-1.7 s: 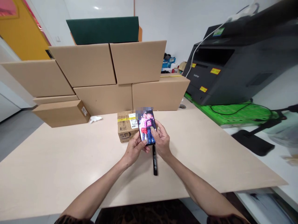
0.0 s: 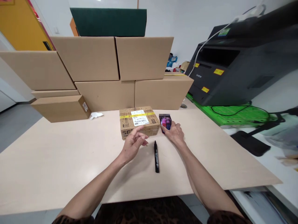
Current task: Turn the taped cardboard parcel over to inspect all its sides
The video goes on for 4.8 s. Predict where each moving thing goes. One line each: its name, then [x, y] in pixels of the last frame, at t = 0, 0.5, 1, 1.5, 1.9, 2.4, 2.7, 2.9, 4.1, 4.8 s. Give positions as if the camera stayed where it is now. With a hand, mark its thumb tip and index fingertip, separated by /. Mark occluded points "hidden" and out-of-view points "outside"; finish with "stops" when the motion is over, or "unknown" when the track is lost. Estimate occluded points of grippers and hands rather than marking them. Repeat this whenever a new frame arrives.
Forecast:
cardboard parcel with yellow tape: [139, 122] [139, 122] [134, 125] [135, 126] [138, 113] [138, 112] [139, 120] [139, 114] [138, 115] [141, 110]
black smartphone: [166, 123] [164, 116] stops
left hand: [146, 135]/[144, 126] [120, 124]/[114, 121] [109, 123]/[102, 113] [112, 124]/[107, 121] [114, 123]/[107, 113] [107, 119]/[118, 120] [112, 121]/[118, 121] [115, 122]/[120, 119] [116, 122]/[119, 120] [122, 128]/[120, 119]
right hand: [162, 125]/[169, 123] [163, 121]/[158, 120] [163, 115]/[157, 110] [156, 121]/[151, 120] [165, 119]/[158, 114] [167, 119]/[158, 114] [165, 119]/[157, 117] [165, 120]/[156, 115] [165, 117]/[159, 116] [169, 116]/[163, 114]

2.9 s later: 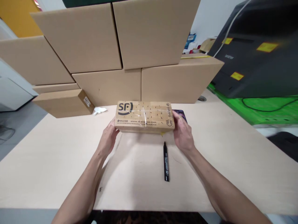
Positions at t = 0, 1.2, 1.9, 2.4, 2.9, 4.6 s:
cardboard parcel with yellow tape: [144, 117] [143, 118] [146, 112] [144, 117] [145, 115] [147, 134]
left hand: [116, 121]/[123, 116] [117, 121]/[121, 117] [124, 128]/[122, 116] [123, 124]/[123, 117] [114, 120]/[125, 117] [124, 145]/[127, 121]
right hand: [178, 118]/[166, 111] [178, 115]/[170, 113] [184, 113]/[175, 110] [180, 114]/[171, 114] [182, 113]/[174, 112] [173, 124]/[158, 122]

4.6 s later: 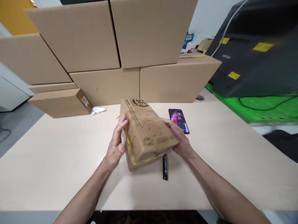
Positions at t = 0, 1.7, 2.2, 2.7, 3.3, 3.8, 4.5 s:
cardboard parcel with yellow tape: [146, 133] [149, 122] [148, 130] [146, 143] [120, 127] [117, 124] [140, 117]
black marker pen: [165, 165] [165, 165] [165, 165] [165, 165] [165, 165] [164, 133] [165, 115]
left hand: [123, 145]/[126, 121] [141, 148]/[125, 123] unknown
right hand: [172, 123]/[158, 121] [156, 137]/[170, 111] unknown

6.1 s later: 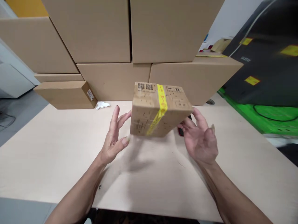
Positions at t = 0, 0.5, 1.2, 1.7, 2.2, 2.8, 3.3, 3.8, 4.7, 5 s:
cardboard parcel with yellow tape: [159, 110] [152, 128] [158, 120] [160, 116] [158, 121] [160, 128] [160, 133] [162, 129] [167, 141] [158, 135]
left hand: [126, 136]/[117, 107] [137, 129]/[136, 118] [144, 153]/[131, 112] [138, 147]/[133, 113] [147, 153]/[138, 117] [135, 149]/[137, 118] [135, 152]/[135, 121] [139, 167]/[140, 126] [163, 181]/[177, 162] [143, 147]/[130, 117]
right hand: [207, 124]/[190, 107] [174, 120]/[168, 116] [184, 121]/[174, 116] [180, 119]/[167, 118] [178, 125]/[166, 118] [183, 130]/[170, 121] [189, 131]/[173, 123] [190, 128]/[172, 123] [183, 156]/[186, 112] [178, 147]/[178, 111]

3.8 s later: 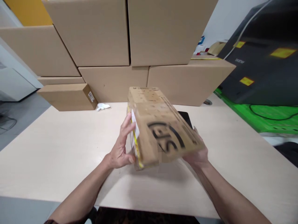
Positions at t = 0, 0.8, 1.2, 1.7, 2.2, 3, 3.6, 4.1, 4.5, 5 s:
cardboard parcel with yellow tape: [160, 128] [164, 140] [156, 134] [164, 129] [153, 133] [153, 127] [158, 129] [156, 122] [148, 132] [160, 134]
left hand: [138, 165]/[139, 126] [162, 179]/[174, 159] [142, 146]/[129, 118] [144, 158]/[128, 113] [127, 133]/[128, 113] [146, 144]/[136, 118] [141, 145]/[134, 118] [134, 147]/[136, 118] [116, 118]/[134, 116] [141, 153]/[137, 117]
right hand: [186, 127]/[169, 122] [179, 153]/[182, 112] [175, 144]/[174, 110] [168, 155]/[180, 111] unknown

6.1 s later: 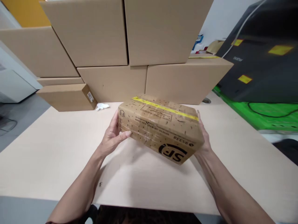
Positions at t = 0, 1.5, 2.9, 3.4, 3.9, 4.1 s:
cardboard parcel with yellow tape: [161, 128] [163, 114] [153, 118] [147, 126] [154, 131] [151, 123]
left hand: [131, 133]/[123, 107] [136, 145]/[125, 111] [124, 125]/[136, 119] [114, 119]/[120, 116] unknown
right hand: [196, 110]/[179, 111] [200, 111]/[186, 108] [167, 136]/[173, 112] unknown

